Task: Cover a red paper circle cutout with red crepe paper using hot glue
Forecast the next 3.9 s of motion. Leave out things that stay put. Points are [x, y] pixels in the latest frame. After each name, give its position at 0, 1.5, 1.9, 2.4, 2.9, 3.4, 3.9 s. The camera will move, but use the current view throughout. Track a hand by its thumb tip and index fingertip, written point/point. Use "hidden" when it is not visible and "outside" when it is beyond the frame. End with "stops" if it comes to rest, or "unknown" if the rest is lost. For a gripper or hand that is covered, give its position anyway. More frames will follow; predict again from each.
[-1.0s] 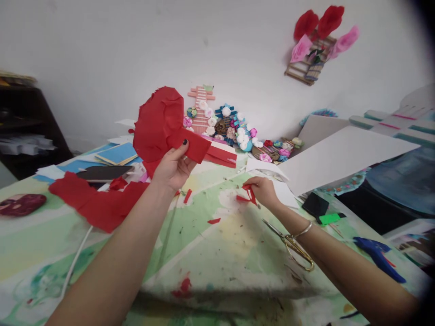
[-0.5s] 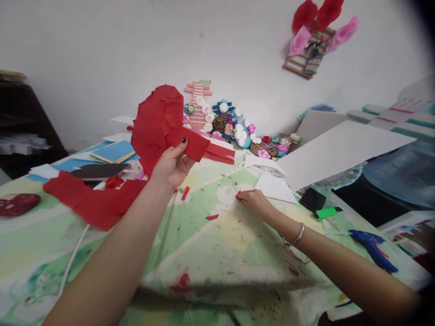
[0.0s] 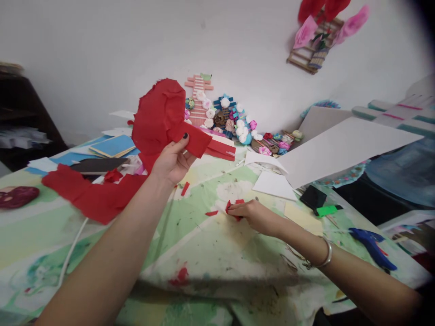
red crepe-covered circle cutout with handle: [162, 123] [182, 127] [208, 128] [214, 111] [179, 86] [140, 96] [155, 109]
left hand: [187, 137]/[190, 130] [198, 143]/[200, 141] [223, 158]/[221, 159] [236, 173]/[228, 170] [230, 158]/[222, 155] [234, 163]/[226, 160] [236, 166]/[228, 165]
right hand: [245, 217]/[233, 225] [187, 163]/[186, 165] [236, 174]/[232, 175] [241, 196]/[237, 198] [250, 180]/[238, 175] [248, 175]/[239, 181] [255, 172]/[242, 183]

